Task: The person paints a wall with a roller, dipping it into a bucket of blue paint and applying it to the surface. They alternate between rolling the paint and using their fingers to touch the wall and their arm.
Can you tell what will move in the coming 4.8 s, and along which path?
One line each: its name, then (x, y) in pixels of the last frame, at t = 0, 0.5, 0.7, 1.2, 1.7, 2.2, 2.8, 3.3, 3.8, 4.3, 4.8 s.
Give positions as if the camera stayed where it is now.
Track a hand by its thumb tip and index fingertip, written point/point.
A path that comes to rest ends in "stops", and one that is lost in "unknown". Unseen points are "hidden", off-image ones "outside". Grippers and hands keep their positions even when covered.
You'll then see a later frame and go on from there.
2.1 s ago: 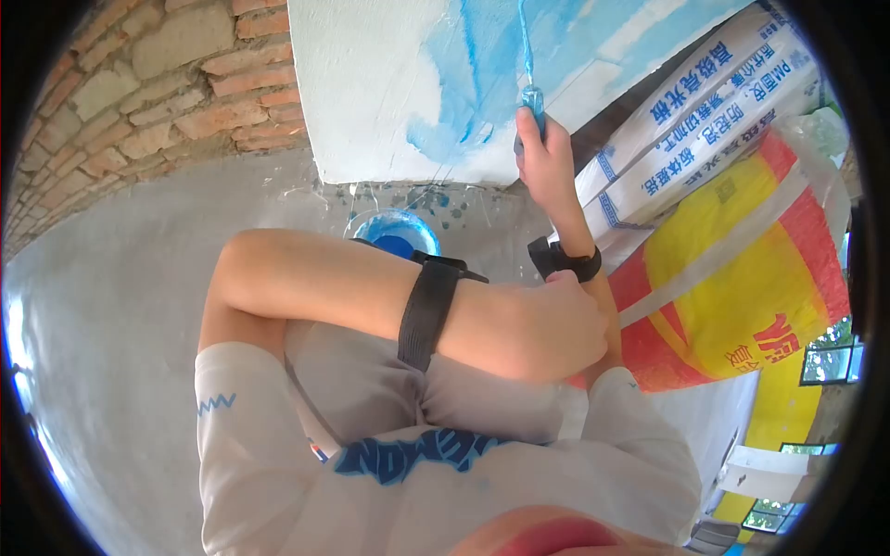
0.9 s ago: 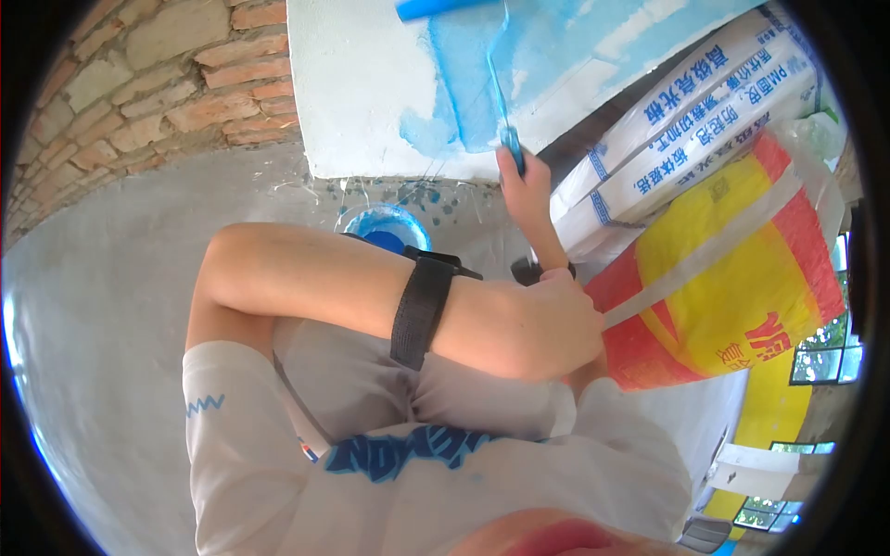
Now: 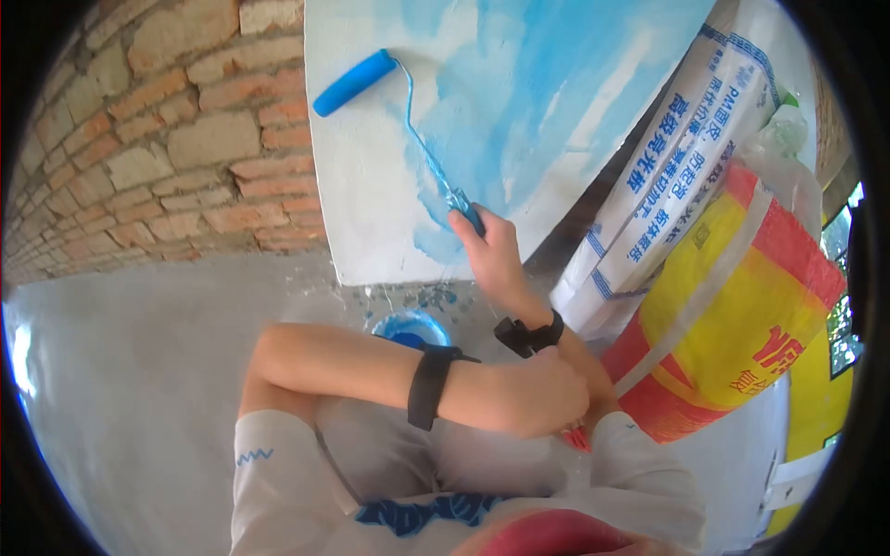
blue paint roller: (416, 136) (518, 193) (533, 118) (505, 93) (486, 67) (498, 230) (497, 277) (501, 268) (405, 217) (282, 270) (286, 264)
left hand: (558, 420)/(557, 404) (559, 423)/(560, 404) (557, 422)/(558, 402) (555, 430)/(554, 409) (560, 437)/(567, 427) (560, 436)/(558, 430) (578, 423)/(579, 407) (572, 439)/(572, 423) (592, 448)/(589, 432) (585, 449)/(584, 434) (592, 442)/(592, 431)
right hand: (456, 214)/(469, 234) (529, 265)/(529, 284) (544, 204)/(546, 236) (508, 179)/(511, 210) (498, 155)/(509, 187) (511, 292)/(519, 299) (506, 323)/(513, 322) (508, 319)/(515, 327) (431, 282)/(442, 288) (309, 320)/(324, 319) (304, 306)/(313, 310)

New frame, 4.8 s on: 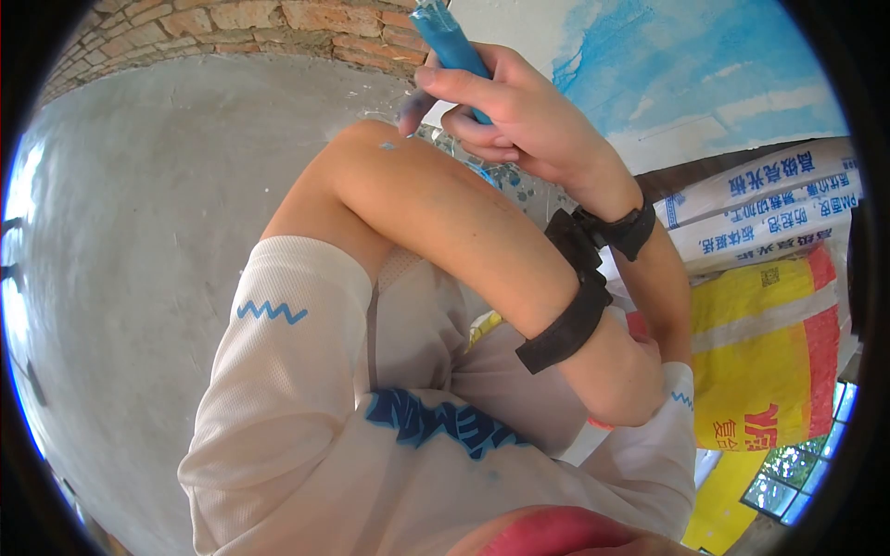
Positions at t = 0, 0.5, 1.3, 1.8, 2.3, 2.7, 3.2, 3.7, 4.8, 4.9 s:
blue paint roller: (431, 19) outside (481, 13) (444, 12) outside (366, 7) (373, 19) (359, 21) (373, 42) (372, 43)
left hand: (629, 401)/(633, 389) (635, 402)/(641, 391) (491, 86)/(469, 71) (488, 87)/(421, 40) (461, 67)/(398, 23) (382, 77)/(333, 50) (368, 96)/(332, 63) (354, 109)/(321, 71) (361, 120)/(334, 86) (360, 120)/(332, 85)
right hand: (430, 81)/(436, 94) (525, 107)/(528, 120) (494, 131)/(486, 141) (462, 128)/(449, 134) (479, 143)/(483, 140) (670, 169)/(715, 183) (644, 176)/(684, 180) (687, 210)/(687, 188) (655, 176)/(702, 179) (649, 180)/(695, 182)

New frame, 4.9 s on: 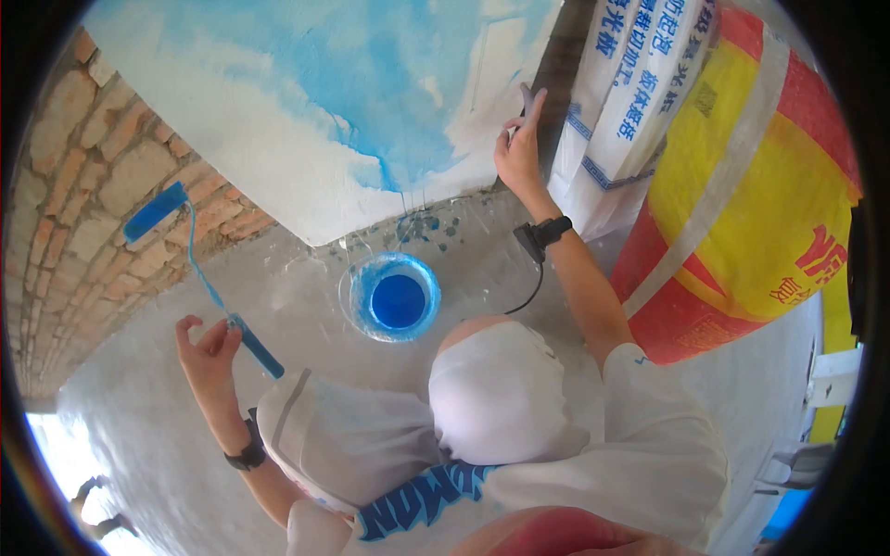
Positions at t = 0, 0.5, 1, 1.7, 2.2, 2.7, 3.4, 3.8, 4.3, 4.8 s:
blue paint roller: (200, 275) (189, 311) (165, 308) (184, 296) (169, 275) (180, 287) (182, 289) (185, 281) (199, 257) (201, 252)
left hand: (235, 329)/(205, 320) (206, 344)/(177, 332) (183, 325)/(158, 320) (194, 274)/(167, 281) (194, 259)/(168, 265) (197, 273)/(174, 277) (199, 275)/(180, 276) (197, 268)/(181, 266) (207, 240)/(191, 238) (219, 234)/(190, 233)
right hand: (511, 137)/(549, 94) (497, 157)/(538, 112) (473, 142)/(474, 115) (223, 487)/(229, 471) (203, 483)/(163, 453) (233, 506)/(177, 469) (235, 484)/(160, 458) (233, 470)/(158, 445) (176, 482)/(161, 426) (154, 477)/(148, 437)

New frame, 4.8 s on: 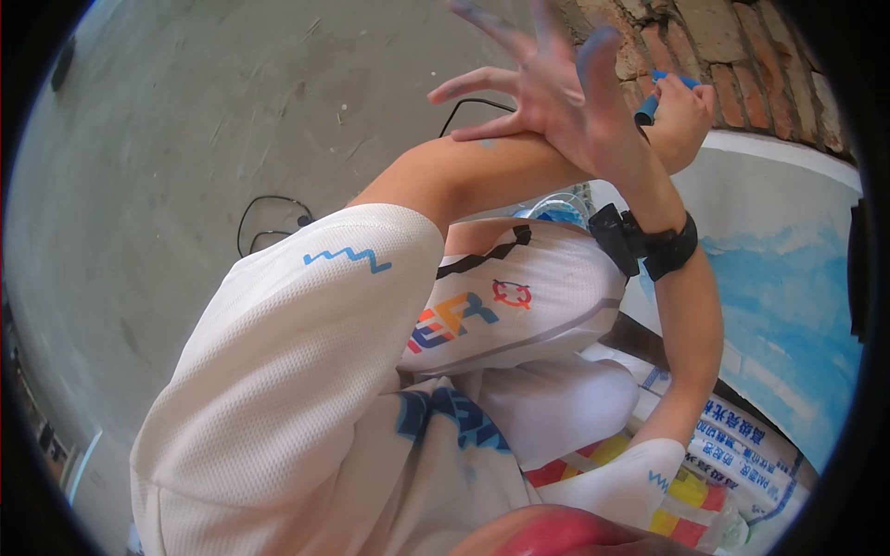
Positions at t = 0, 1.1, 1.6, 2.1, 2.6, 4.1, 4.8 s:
blue paint roller: (656, 92) (655, 101) (657, 103) (649, 99) (676, 77) (816, 256) (794, 188)
left hand: (672, 124)/(685, 99) (673, 127)/(683, 102) (674, 130)/(689, 101) (676, 116)/(685, 92) (641, 84)/(642, 51) (805, 289)/(809, 225) (778, 214)/(777, 159)
right hand: (603, 53)/outside (671, 103)/outside (570, 113)/outside (602, 78)/outside (824, 244)/(774, 134) (692, 391)/(694, 394) (683, 419)/(685, 396)

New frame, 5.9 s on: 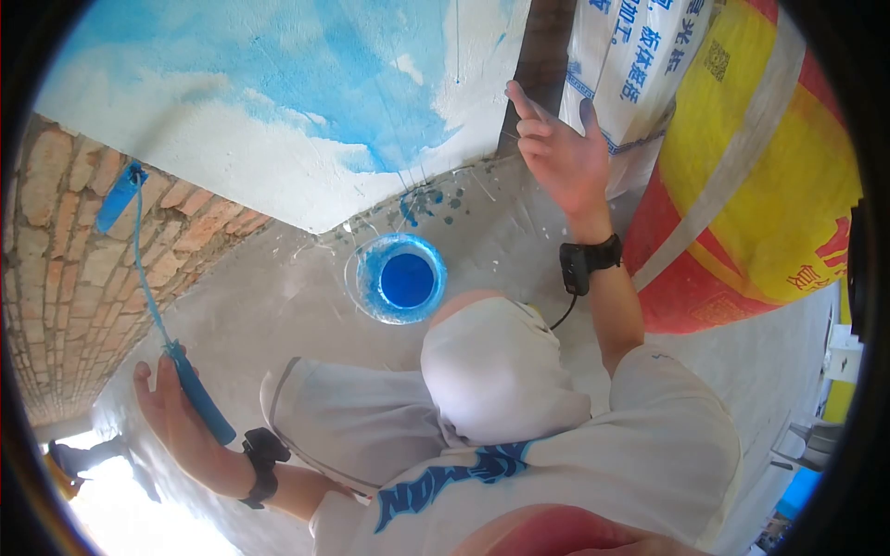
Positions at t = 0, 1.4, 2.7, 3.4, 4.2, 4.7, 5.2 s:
blue paint roller: (147, 289) (149, 285) (471, 11) (481, 24) (509, 77) (449, 121) (475, 99)
left hand: (167, 362)/(149, 357) (165, 371)/(149, 365) (472, 65)/(421, 51) (479, 73)/(426, 63) (502, 226)/(494, 214) (522, 196)/(523, 197) (527, 161)/(520, 155)
right hand: (589, 99)/(517, 91) (527, 119)/(515, 102) (507, 127)/(481, 107) (469, 140)/(456, 117) (503, 155)/(518, 168) (459, 199)/(449, 189) (421, 178)/(420, 169)

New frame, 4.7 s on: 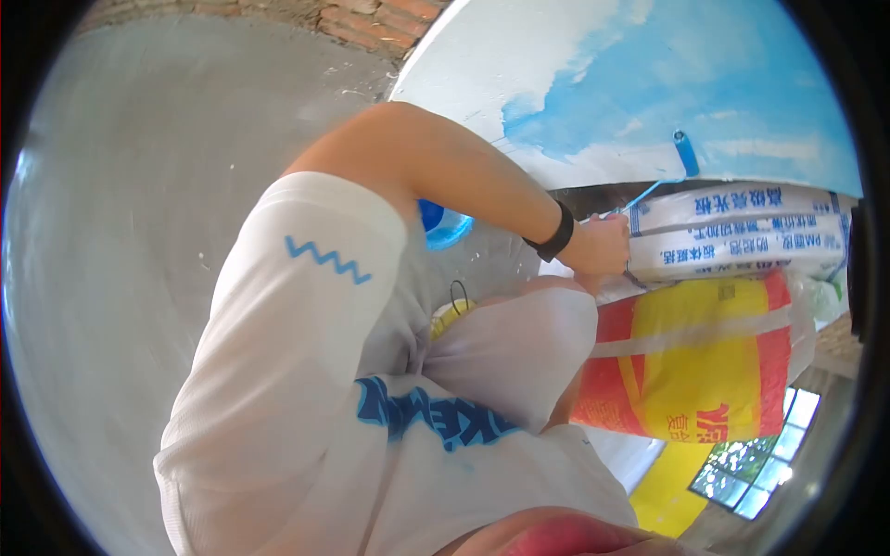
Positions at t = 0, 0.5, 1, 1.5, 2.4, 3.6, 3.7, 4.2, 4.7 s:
blue paint roller: (648, 190) (656, 193) (666, 197) (700, 198) (680, 199) (705, 177) (694, 176) (661, 179) (741, 133)
left hand: (603, 249)/(601, 249) (607, 231)/(607, 224) (615, 247)/(614, 239) (533, 233)/(539, 230) (521, 223)/(528, 216) (504, 181)/(509, 176) (503, 185)/(508, 181) (503, 187)/(507, 181) (473, 196)/(457, 191)
right hand: (599, 220)/(596, 207) (566, 174)/(566, 168) (597, 191)/(602, 189) (632, 219)/(638, 208) (618, 218)/(614, 208) (673, 201)/(659, 208) (655, 204)/(642, 212) (620, 209)/(608, 221) (701, 138)/(683, 150)

